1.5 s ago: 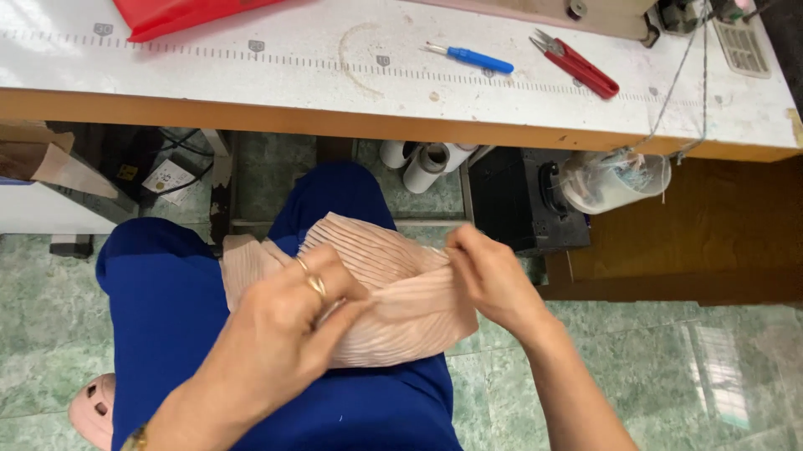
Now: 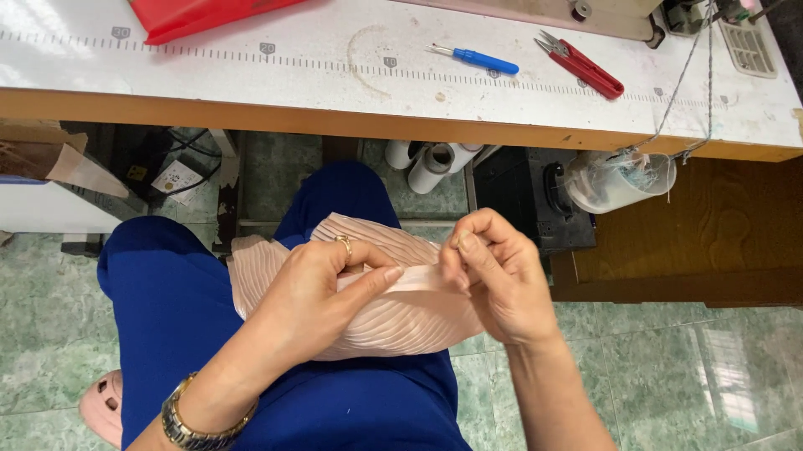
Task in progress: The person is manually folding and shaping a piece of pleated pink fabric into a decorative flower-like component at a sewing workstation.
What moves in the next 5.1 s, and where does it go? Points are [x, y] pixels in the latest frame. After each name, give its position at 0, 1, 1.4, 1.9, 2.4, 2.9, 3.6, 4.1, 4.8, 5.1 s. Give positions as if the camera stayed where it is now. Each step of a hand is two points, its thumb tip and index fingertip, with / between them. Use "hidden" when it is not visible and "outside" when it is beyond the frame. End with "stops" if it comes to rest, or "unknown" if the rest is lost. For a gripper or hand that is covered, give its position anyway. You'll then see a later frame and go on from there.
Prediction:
left hand: [399, 271]/[402, 281] [381, 259]/[388, 273] [401, 268]/[394, 280] [385, 275]/[395, 287] [389, 281]/[385, 296] [398, 282]/[384, 296] [414, 296]/[416, 278] [413, 289]/[413, 303] [406, 261]/[367, 303] [416, 264]/[374, 308]
right hand: [458, 239]/[454, 250] [468, 241]/[469, 247] [434, 273]/[440, 282] [435, 271]/[425, 259] [440, 262]/[439, 272] [404, 293]/[404, 287] [451, 276]/[445, 276] [450, 261]/[449, 272] [434, 273]/[433, 257] [437, 261]/[435, 272]

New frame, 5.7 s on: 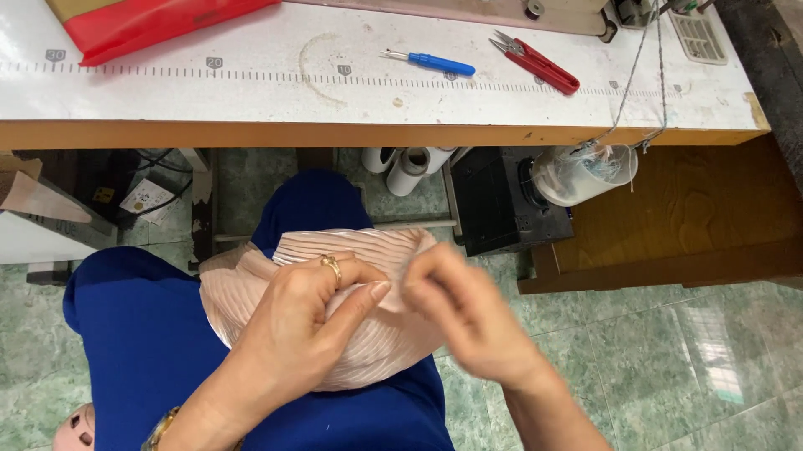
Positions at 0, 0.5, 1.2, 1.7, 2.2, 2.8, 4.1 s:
left hand: [384, 285]/[392, 302] [377, 284]/[377, 303] [384, 293]/[383, 287] [360, 289]/[362, 316] [348, 295]/[349, 323] [382, 296]/[380, 290] [381, 284]/[402, 292]
right hand: [421, 277]/[415, 291] [409, 300]/[405, 288] [423, 290]/[428, 294] [402, 296]/[397, 281] [416, 277]/[420, 271] [432, 249]/[434, 257] [388, 287]/[384, 279]

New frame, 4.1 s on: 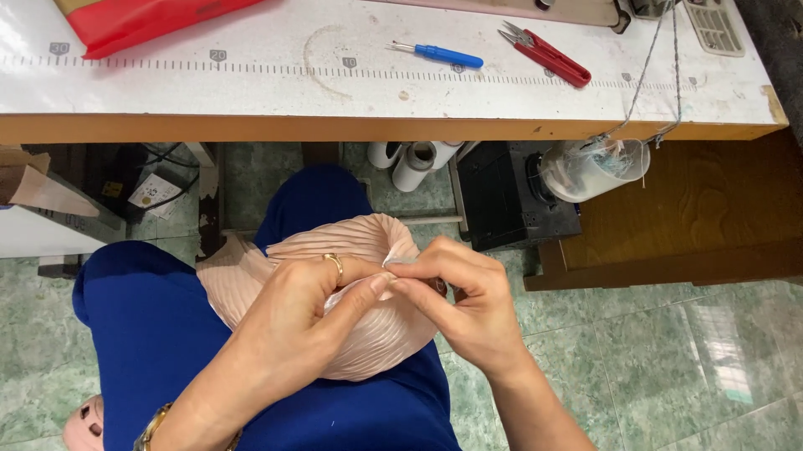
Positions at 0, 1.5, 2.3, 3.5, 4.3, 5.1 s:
left hand: [385, 279]/[407, 288] [361, 268]/[370, 278] [353, 268]/[358, 284] [345, 282]/[345, 304] [351, 290]/[340, 298] [382, 283]/[386, 280]
right hand: [392, 282]/[388, 274] [414, 265]/[414, 259] [423, 253]/[421, 261] [409, 273]/[399, 265] [417, 264]/[416, 270] [429, 261]/[435, 263]

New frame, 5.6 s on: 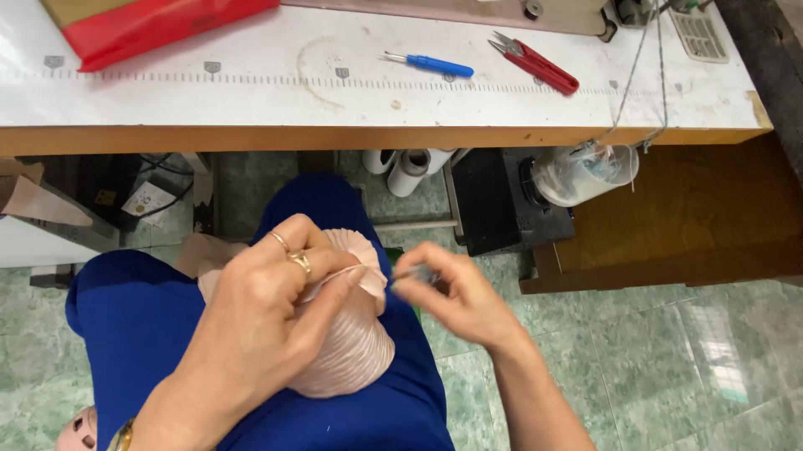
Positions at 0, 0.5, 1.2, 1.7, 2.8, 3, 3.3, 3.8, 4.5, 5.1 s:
pleated pink fabric: [326, 313] [330, 314] [327, 302] [330, 303] [329, 306] [332, 305] [335, 302] [333, 303] [337, 308] [354, 304]
wad of grey-blue thread: [424, 274] [459, 276] hidden hidden [435, 300] [444, 301] [457, 289] [422, 303] [466, 265] [484, 263]
left hand: [355, 273]/[362, 287] [358, 285]/[356, 312] [372, 283]/[338, 331] [382, 298]/[393, 297] [383, 307]/[393, 295] [386, 315]/[392, 297] [349, 307]/[366, 308] [341, 308]/[342, 324] [387, 301]/[389, 288] [357, 281]/[361, 285]
right hand: [398, 286]/[400, 285] [421, 276]/[416, 277] [391, 283]/[385, 282] [437, 272]/[430, 284] [394, 322]/[389, 298] [399, 308]/[405, 308] [420, 288]/[424, 293] [374, 307]/[370, 301] [437, 261]/[441, 264] [459, 258]/[451, 249]

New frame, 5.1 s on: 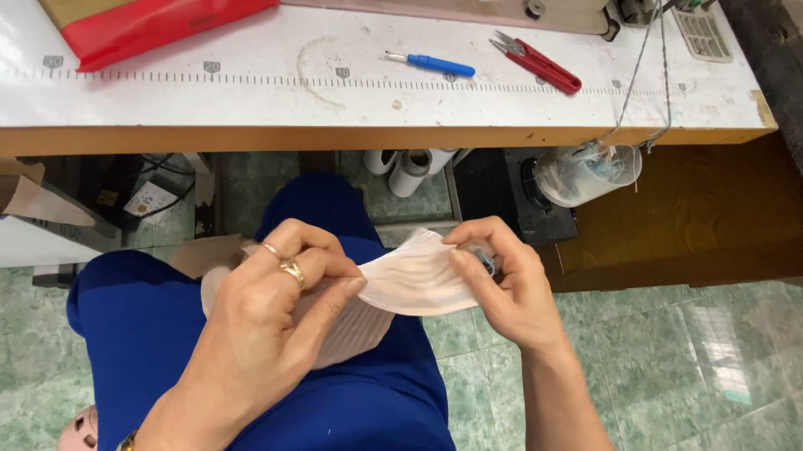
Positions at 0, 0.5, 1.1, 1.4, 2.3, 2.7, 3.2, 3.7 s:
pleated pink fabric: [351, 301] [318, 302] [316, 304] [311, 301] [320, 303] [316, 301] [306, 300] [303, 301]
wad of grey-blue thread: [482, 259] [457, 294] hidden hidden hidden [462, 289] [452, 302] hidden
left hand: [354, 277]/[357, 281] [377, 296]/[384, 288] [372, 285]/[388, 298] [377, 287]/[388, 302] [356, 285]/[367, 284] [363, 280]/[372, 283] [389, 298]/[387, 292] [367, 289]/[366, 313]
right hand: [457, 254]/[449, 245] [400, 315]/[395, 281] [423, 271]/[422, 272] [388, 300]/[384, 286] [464, 245]/[461, 248] [417, 292]/[416, 277] [406, 290]/[400, 288] [393, 293]/[387, 283]

